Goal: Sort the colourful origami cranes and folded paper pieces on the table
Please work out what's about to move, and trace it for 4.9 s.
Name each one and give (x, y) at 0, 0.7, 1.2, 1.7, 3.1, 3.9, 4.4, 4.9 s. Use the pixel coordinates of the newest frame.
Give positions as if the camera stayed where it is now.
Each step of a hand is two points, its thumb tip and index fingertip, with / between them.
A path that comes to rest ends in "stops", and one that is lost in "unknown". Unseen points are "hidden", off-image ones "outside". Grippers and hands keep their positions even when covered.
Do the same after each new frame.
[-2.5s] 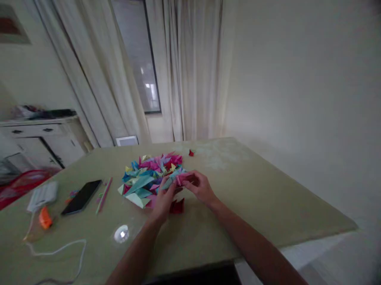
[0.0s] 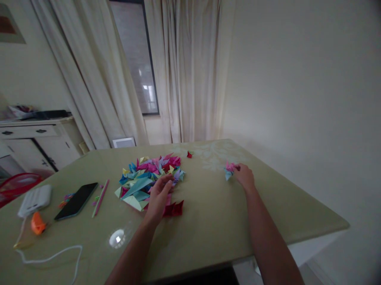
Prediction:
lavender origami flower: hidden hidden (173, 181) (166, 175) (180, 174) (179, 176) (178, 175) (177, 173)
left hand: (172, 180)/(171, 176) (163, 180)/(164, 174) (165, 183)/(167, 183) (168, 175)/(164, 170) (174, 183)/(180, 183) (173, 184)/(181, 182) (173, 184)/(179, 183) (172, 182)/(178, 180)
right hand: (232, 166)/(232, 168) (235, 163)/(234, 157) (177, 191)/(173, 179) (182, 177)/(181, 176) (183, 171)/(186, 171) (182, 173)/(182, 174) stops

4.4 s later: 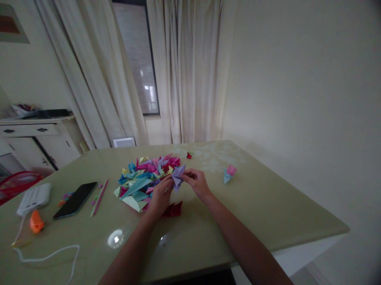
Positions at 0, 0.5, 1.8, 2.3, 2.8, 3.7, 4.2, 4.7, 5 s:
lavender origami flower: (177, 176) (176, 173) (178, 175) (223, 157) (249, 177) (244, 179) stops
left hand: (172, 184)/(179, 184) (171, 183)/(177, 180) (174, 179)/(171, 169) (162, 180)/(165, 174) (162, 186)/(162, 181) (161, 187)/(162, 185) (157, 189)/(160, 188) (156, 174)/(157, 175) (170, 186)/(169, 188)
right hand: (180, 176)/(180, 175) (180, 176)/(183, 175) (182, 175)/(183, 173) (227, 159)/(228, 159) (253, 180)/(253, 179) (249, 182)/(249, 181) (258, 175)/(260, 169) (168, 185)/(168, 181) (173, 190)/(171, 188)

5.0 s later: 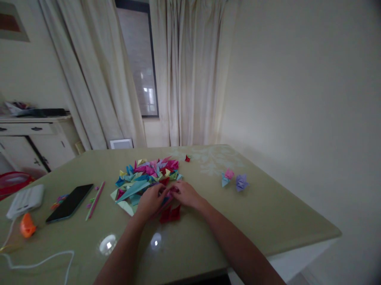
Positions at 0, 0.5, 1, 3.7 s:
small teal origami piece: (159, 198) (159, 192) (159, 186) (190, 174)
left hand: (168, 189)/(167, 192) (164, 187)/(166, 189) (158, 176)/(161, 181) (184, 223)/(190, 211)
right hand: (172, 193)/(169, 191) (180, 184)/(177, 185) (182, 175)/(184, 175) (192, 168)/(191, 169)

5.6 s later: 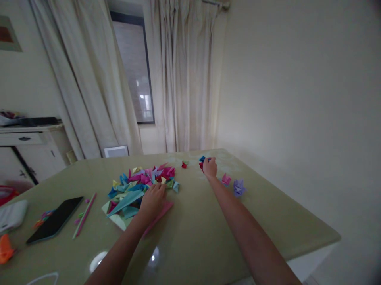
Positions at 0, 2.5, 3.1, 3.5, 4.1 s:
dark red origami pieces: (202, 166) (201, 180) stops
small teal origami piece: (202, 159) (197, 169) stops
red and pale green origami pieces: hidden (173, 201) (197, 174) (196, 182) (196, 182)
left hand: (163, 192)/(165, 189) (178, 202)/(173, 181) (144, 200)/(149, 196) (147, 198)/(153, 196) (172, 196)/(172, 190)
right hand: (207, 160)/(207, 159) (170, 189)/(168, 194) (196, 165)/(199, 167) (200, 169)/(200, 166) (174, 193)/(172, 189)

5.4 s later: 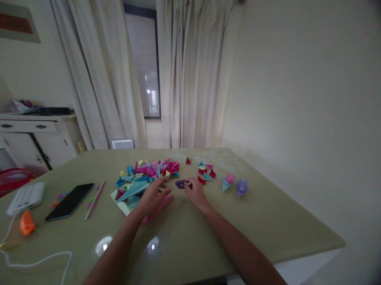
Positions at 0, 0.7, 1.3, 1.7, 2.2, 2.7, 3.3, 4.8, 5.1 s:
small purple folded paper: (182, 184) (193, 179) hidden hidden hidden hidden hidden hidden hidden
small blue origami piece: hidden (169, 183) (179, 191) (202, 169) (199, 174) (196, 176) stops
light blue paper plane: (133, 190) (133, 190) (133, 190) (131, 185) (132, 185) (173, 187) (183, 175) (180, 186) (177, 193)
pink paper plane: (160, 207) (160, 207) (160, 207) (160, 207) (160, 207) (160, 207) (160, 207) (168, 188) (174, 190)
left hand: (169, 188)/(170, 178) (167, 187)/(170, 183) (173, 192)/(176, 190) (147, 187)/(146, 178) (141, 184)/(145, 177) (172, 187)/(173, 178) (162, 194)/(160, 195) (169, 185)/(168, 178) (174, 185)/(176, 185)
right hand: (184, 181)/(183, 182) (188, 176)/(187, 175) (175, 196)/(175, 190) (198, 172)/(200, 163) (200, 173)/(201, 165) (175, 189)/(176, 174) (190, 175)/(192, 176) (188, 181)/(189, 181) (180, 189)/(180, 188)

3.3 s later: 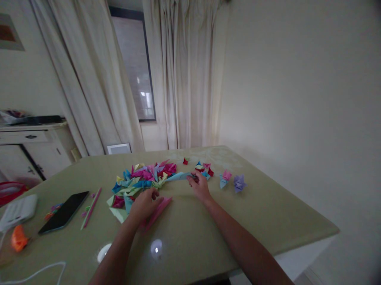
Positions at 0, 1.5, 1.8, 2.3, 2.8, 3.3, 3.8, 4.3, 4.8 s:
light blue paper plane: (179, 177) (176, 187) (174, 195) (175, 195) (174, 194) (177, 182) (170, 188) (174, 192) (174, 192)
pink paper plane: (159, 210) (165, 191) (171, 192) (171, 187) (172, 185) (183, 174) (178, 180) stops
red and blue folded paper: hidden hidden hidden hidden hidden hidden (173, 185) (179, 187) (181, 188)
left hand: (160, 197)/(158, 198) (166, 187)/(165, 180) (171, 187)/(174, 187) (173, 192)/(172, 185) (171, 189)/(173, 189) (133, 199)/(138, 199) (160, 187)/(163, 182) (171, 192)/(168, 192) (169, 191)/(167, 192)
right hand: (187, 176)/(188, 176) (185, 182)/(185, 182) (178, 190)/(177, 189) (177, 192)/(176, 190) (177, 189)/(177, 188) (186, 179)/(185, 179) (183, 185)/(180, 183) (182, 183)/(179, 184) (185, 189)/(177, 184)

